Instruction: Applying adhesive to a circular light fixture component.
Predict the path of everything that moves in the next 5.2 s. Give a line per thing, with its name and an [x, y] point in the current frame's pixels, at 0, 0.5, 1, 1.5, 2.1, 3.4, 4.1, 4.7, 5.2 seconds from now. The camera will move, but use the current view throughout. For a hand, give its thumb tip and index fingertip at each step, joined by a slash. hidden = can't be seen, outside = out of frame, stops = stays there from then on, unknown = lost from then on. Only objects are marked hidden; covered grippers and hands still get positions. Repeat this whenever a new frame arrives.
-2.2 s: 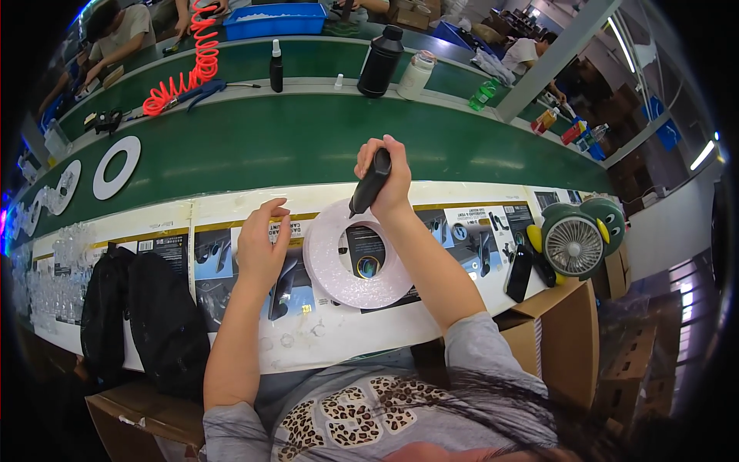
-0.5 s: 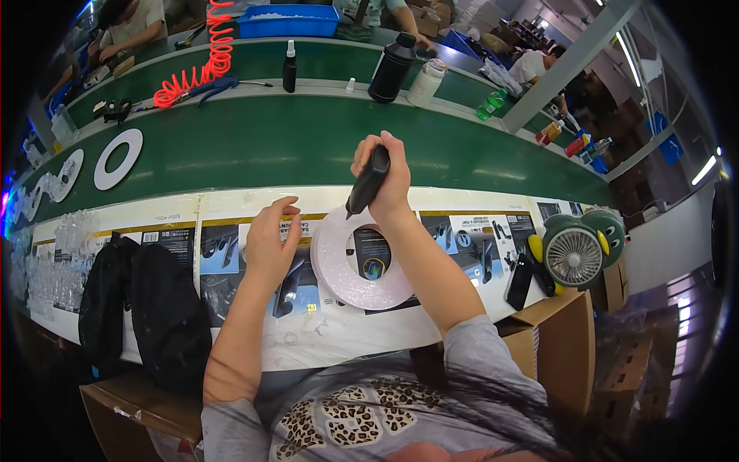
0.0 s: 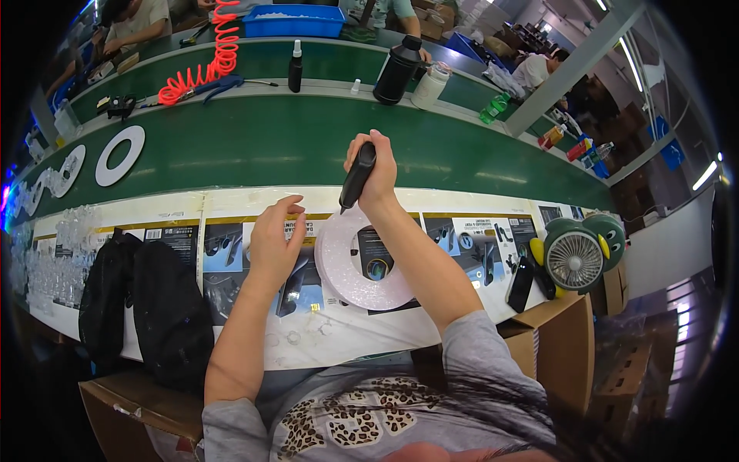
black glue bottle with nozzle: [358, 176] [358, 175] [371, 169] [371, 169] [427, 172] [396, 189] [368, 211] [371, 209] [343, 207]
flat white ring: [372, 255] [372, 255] [372, 255] [372, 255] [371, 255] [232, 135] stops
left hand: [301, 218]/[298, 200] [301, 218]/[298, 200] [301, 218]/[298, 200] [301, 217]/[298, 200] [354, 315]/[370, 281] [291, 226]/[292, 208] [297, 227]/[297, 209] [293, 224]/[294, 207] [291, 223]/[291, 204]
right hand: [374, 129]/[358, 159] [374, 130]/[358, 159] [391, 126]/[374, 153] [389, 127]/[374, 153] [460, 151]/[445, 156] [431, 148]/[411, 171] [390, 168]/[367, 200] [392, 161]/[372, 196] [360, 157]/[344, 193]

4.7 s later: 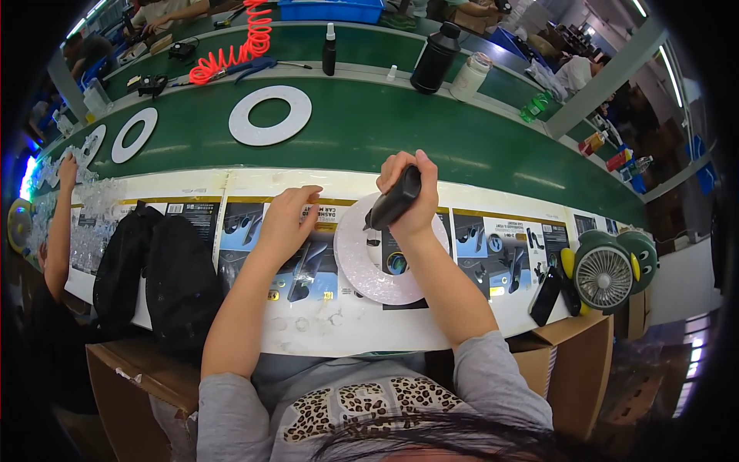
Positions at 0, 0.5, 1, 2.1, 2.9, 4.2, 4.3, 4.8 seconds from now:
black glue bottle with nozzle: [394, 199] [364, 194] hidden [364, 229] [395, 230] [422, 256] [420, 258] [430, 261]
right hand: [420, 149]/[397, 186] [386, 143]/[367, 180] unknown

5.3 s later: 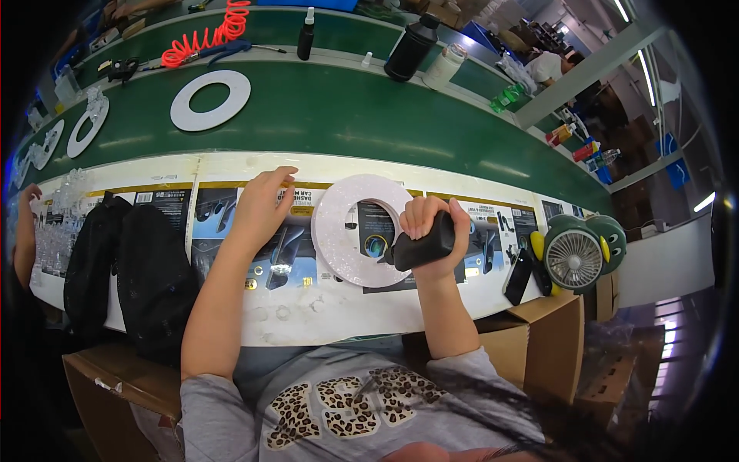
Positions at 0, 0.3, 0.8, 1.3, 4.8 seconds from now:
black glue bottle with nozzle: [423, 244] [419, 245] [420, 244] [415, 266] [448, 231]
right hand: [455, 199]/[430, 233] [451, 203]/[425, 236] [455, 202]/[428, 235] [447, 222]/[419, 260] [486, 196]/[460, 220]

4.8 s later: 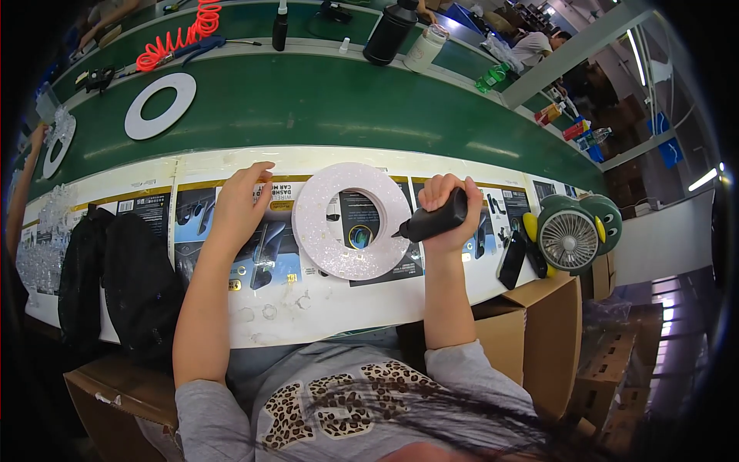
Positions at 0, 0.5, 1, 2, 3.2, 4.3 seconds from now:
black glue bottle with nozzle: [435, 217] [436, 217] [454, 236] [451, 244] [453, 237] [444, 184]
flat white ring: [352, 219] [352, 219] [352, 219] [352, 219] [352, 220] [292, 94]
right hand: [474, 179]/[447, 205] [473, 178]/[447, 205] [492, 199]/[466, 225] [489, 206]/[461, 234] [487, 202]/[467, 224] [488, 159]/[461, 167]

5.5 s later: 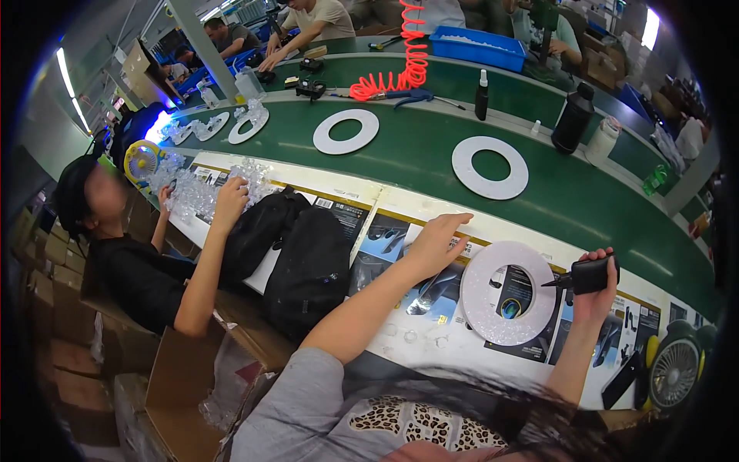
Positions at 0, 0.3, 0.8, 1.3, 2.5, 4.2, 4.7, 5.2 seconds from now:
black glue bottle with nozzle: [587, 276] [583, 279] [592, 289] [584, 282] [575, 268] [575, 254] [583, 257] [584, 256]
right hand: [610, 261]/[607, 245] [618, 262]/[605, 255] [626, 268]/[611, 273] [617, 263]/[599, 262] [573, 252]/[581, 237] [574, 239]/[581, 226] [584, 241]/[590, 229] [582, 241]/[591, 227]

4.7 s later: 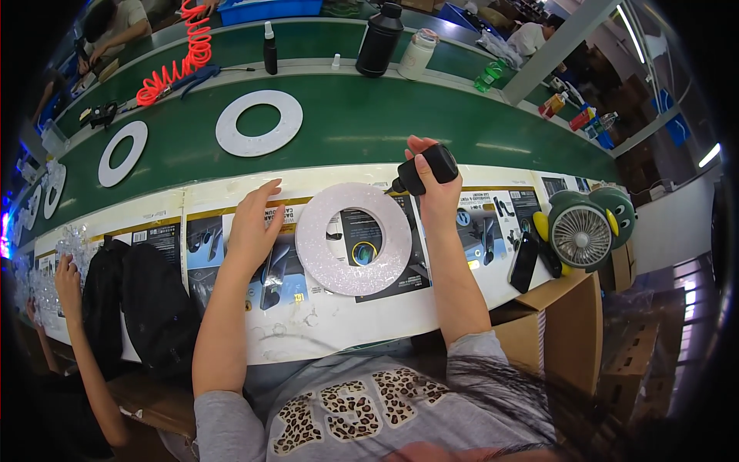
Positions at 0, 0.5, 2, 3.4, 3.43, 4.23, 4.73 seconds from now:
black glue bottle with nozzle: [424, 171] [424, 170] [442, 176] [412, 192] stops
stack of flat white rings: [353, 239] [353, 239] [353, 239] [324, 203] stops
right hand: [418, 156]/[423, 141] [416, 155]/[423, 139] [453, 149]/[446, 143] [419, 181]/[413, 179] [417, 182]/[412, 179] [416, 182]/[410, 177] [417, 185]/[418, 188]

